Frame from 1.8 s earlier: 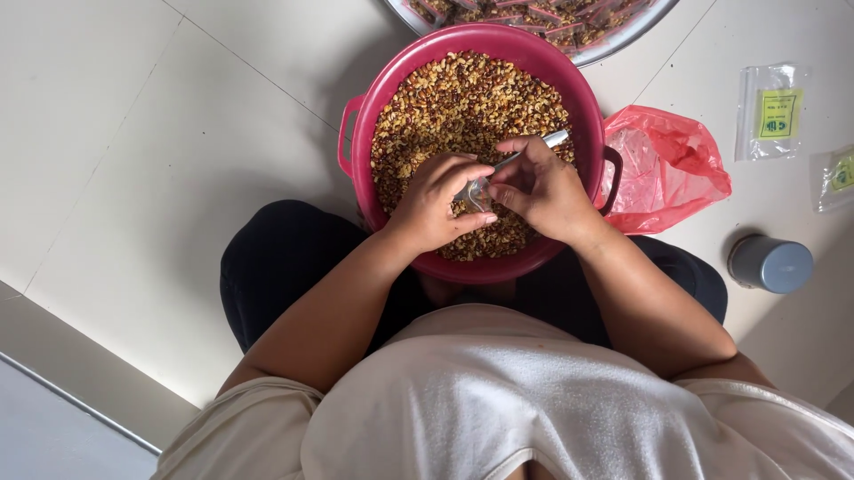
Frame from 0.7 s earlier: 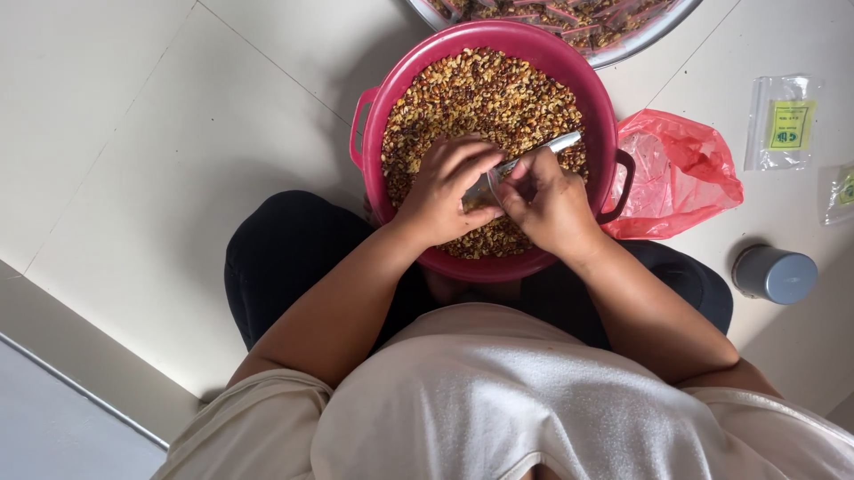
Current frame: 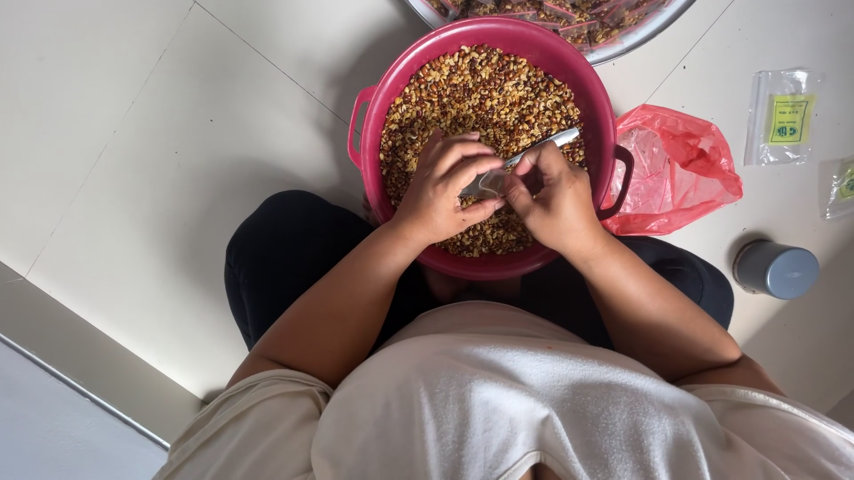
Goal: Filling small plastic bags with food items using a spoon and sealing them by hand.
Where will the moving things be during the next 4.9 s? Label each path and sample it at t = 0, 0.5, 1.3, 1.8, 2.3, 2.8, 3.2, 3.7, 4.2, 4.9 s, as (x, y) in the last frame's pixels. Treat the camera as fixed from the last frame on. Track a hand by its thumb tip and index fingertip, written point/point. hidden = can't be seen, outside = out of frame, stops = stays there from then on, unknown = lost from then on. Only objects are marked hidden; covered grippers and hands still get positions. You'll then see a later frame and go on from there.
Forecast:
metal spoon: (522, 156) (522, 156) (522, 156) (522, 156) (523, 158) (540, 157) (593, 125) (605, 129) (587, 142) (598, 139)
small clear plastic bag: (484, 187) (479, 185) (475, 182) (473, 180) (466, 160) (464, 159) (465, 160) (467, 166) (473, 175) (475, 181)
left hand: (496, 202)/(500, 161) (490, 198)/(500, 157) (487, 192)/(498, 145) (487, 188)/(492, 151) (479, 176)/(473, 135) (480, 173)/(471, 139) (481, 176)/(469, 139) (485, 181)/(474, 142) (491, 191)/(479, 152) (496, 198)/(487, 159)
right hand: (512, 179)/(523, 172) (489, 192)/(487, 186) (489, 190)/(491, 186) (495, 186)/(491, 177) (554, 152)/(553, 136) (566, 148)/(569, 136) (615, 103)/(630, 106) (623, 101)/(634, 105) (609, 105)/(621, 107) (655, 98)/(664, 100)

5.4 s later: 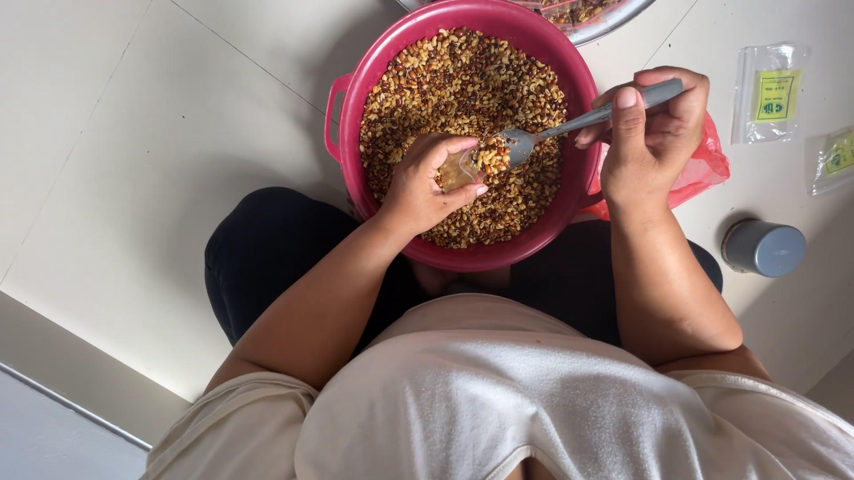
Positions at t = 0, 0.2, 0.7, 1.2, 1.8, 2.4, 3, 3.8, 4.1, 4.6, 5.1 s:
metal spoon: (576, 124) (576, 127) (571, 132) (567, 141) (600, 99) (546, 137) (569, 131) (581, 125) (579, 129) (577, 134) (568, 142)
right hand: (630, 88)/(644, 88) (628, 93)/(644, 92) (618, 106)/(635, 107) (609, 127)/(633, 121) (646, 66)/(666, 56) (565, 99)/(573, 94) (609, 78)/(616, 69) (639, 90)/(654, 86) (635, 96)/(649, 90) (629, 105)/(647, 102) (613, 123)/(637, 113)

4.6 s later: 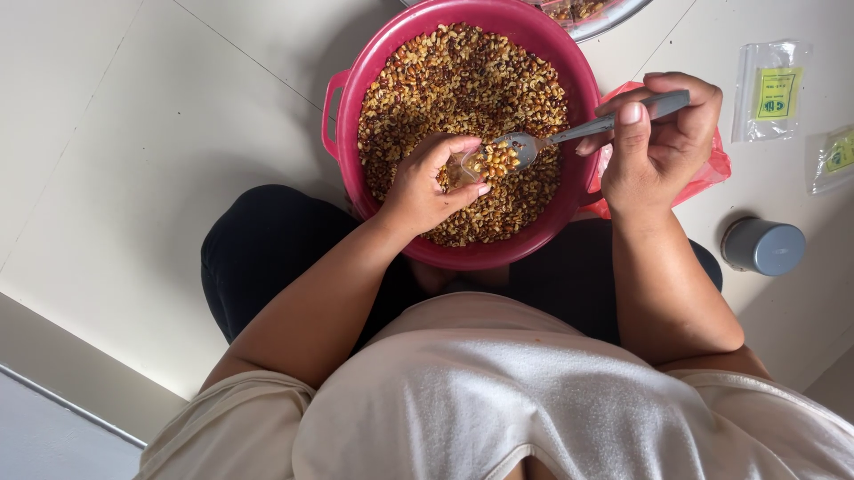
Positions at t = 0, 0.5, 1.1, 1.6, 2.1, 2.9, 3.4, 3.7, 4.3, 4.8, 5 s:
metal spoon: (580, 131) (572, 139) (579, 145) (548, 112) (520, 147) (599, 119) (593, 121) (592, 126) (588, 130) stops
right hand: (634, 101)/(652, 98) (618, 120)/(642, 110) (635, 140)/(657, 129) (584, 77)/(598, 86) (533, 111)/(546, 116) (670, 73)/(665, 76) (658, 80)/(656, 85) (653, 91)/(654, 91) (645, 101)/(649, 98) (644, 108)/(646, 103) (644, 111)/(646, 105)

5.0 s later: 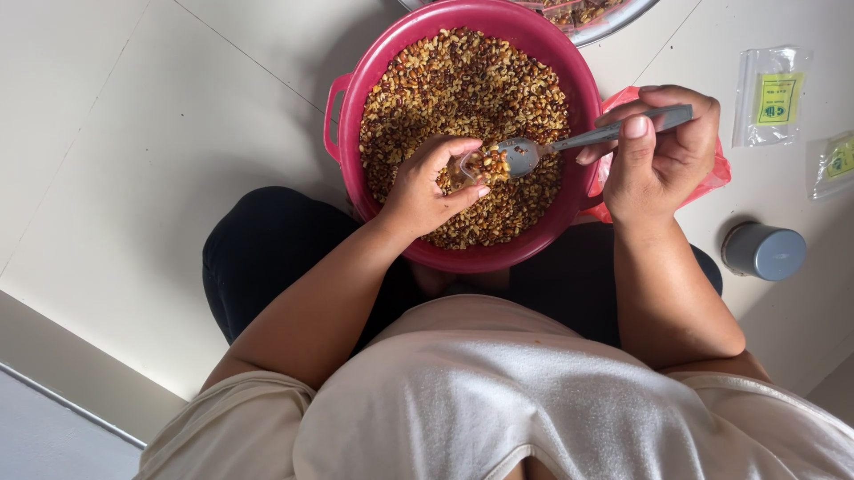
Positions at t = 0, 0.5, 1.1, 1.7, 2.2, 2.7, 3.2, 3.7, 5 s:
metal spoon: (587, 139) (577, 149) (608, 106) (559, 118) (512, 139) stops
small clear plastic bag: (466, 168) (466, 169) (471, 170) (470, 171) (466, 175) (480, 174) (484, 175) (481, 163) (479, 173)
left hand: (483, 184)/(476, 143) (485, 187)/(478, 145) (486, 189)/(480, 145) (488, 191)/(478, 145) (485, 195)/(480, 143) (492, 197)/(492, 177) (495, 206)/(492, 170) (485, 187)/(481, 165) (487, 195)/(485, 174)
right hand: (646, 114)/(648, 108) (632, 137)/(647, 125) (684, 73)/(691, 76) (621, 90)/(633, 71) (484, 184)/(493, 179) (509, 180)/(514, 176) (511, 184)/(517, 183) (512, 167)/(520, 141) (498, 172)/(507, 164)

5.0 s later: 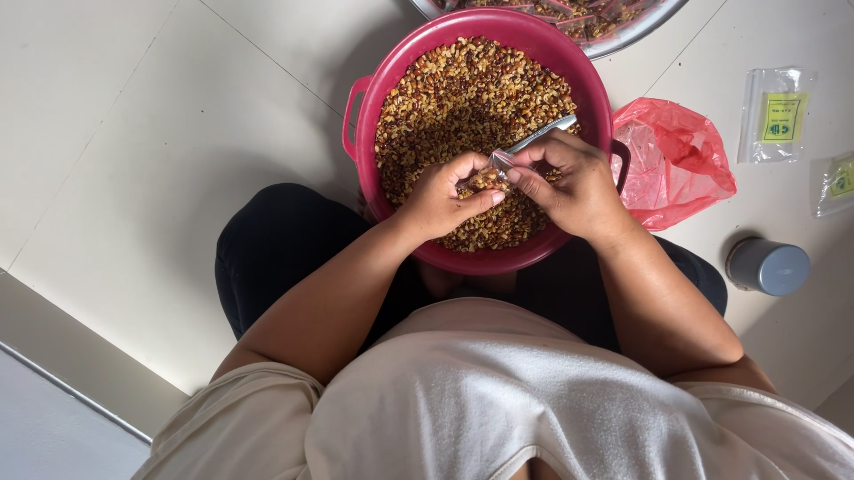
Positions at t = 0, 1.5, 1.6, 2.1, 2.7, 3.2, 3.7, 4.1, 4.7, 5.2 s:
small clear plastic bag: (490, 173) (488, 184) (488, 184) (491, 168) (498, 175) (535, 48) outside outside stops
left hand: (497, 195)/(496, 175) (497, 206)/(500, 189) (503, 206)/(504, 182) (492, 185)/(486, 171) (484, 180)/(481, 181) (476, 160)/(484, 152) (483, 167)/(488, 159) (482, 161)/(487, 151) (471, 152)/(478, 145) (473, 152)/(480, 145)
right hand: (508, 172)/(518, 165) (502, 166)/(510, 172) (507, 162)/(515, 167) (502, 179)/(502, 170) (503, 175)/(496, 168) (556, 39)/(561, 38) outside outside (634, 158)/(642, 142) (628, 149)/(633, 138)

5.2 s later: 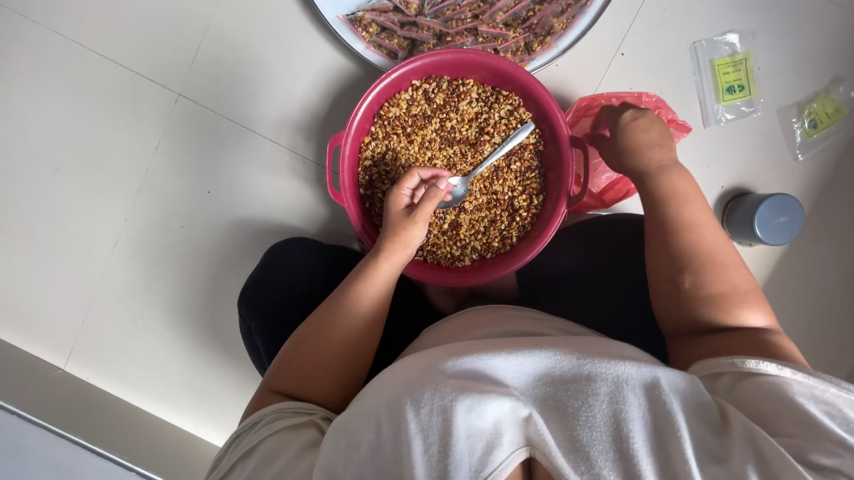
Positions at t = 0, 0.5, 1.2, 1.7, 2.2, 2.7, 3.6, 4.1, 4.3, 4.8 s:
small clear plastic bag: hidden hidden hidden hidden (486, 162) (458, 160) (452, 175) (464, 188) (466, 181) (452, 202)
left hand: (444, 180)/(450, 173) (445, 182)/(449, 175) (446, 187)/(450, 179) (451, 187)/(455, 179) (468, 200)/(473, 189) (453, 192)/(445, 195) (443, 191)/(444, 195) (459, 199)/(466, 168) (446, 190)/(455, 163) (475, 219)/(466, 174)
right hand: (593, 143)/(596, 132) (601, 148)/(602, 141) (624, 149)/(636, 137) (641, 142)/(635, 134) (516, 149)/(518, 148) (467, 183)/(478, 177) (469, 185)/(459, 190) (474, 199)/(473, 190) (489, 186)/(493, 180) (473, 206)/(473, 202)

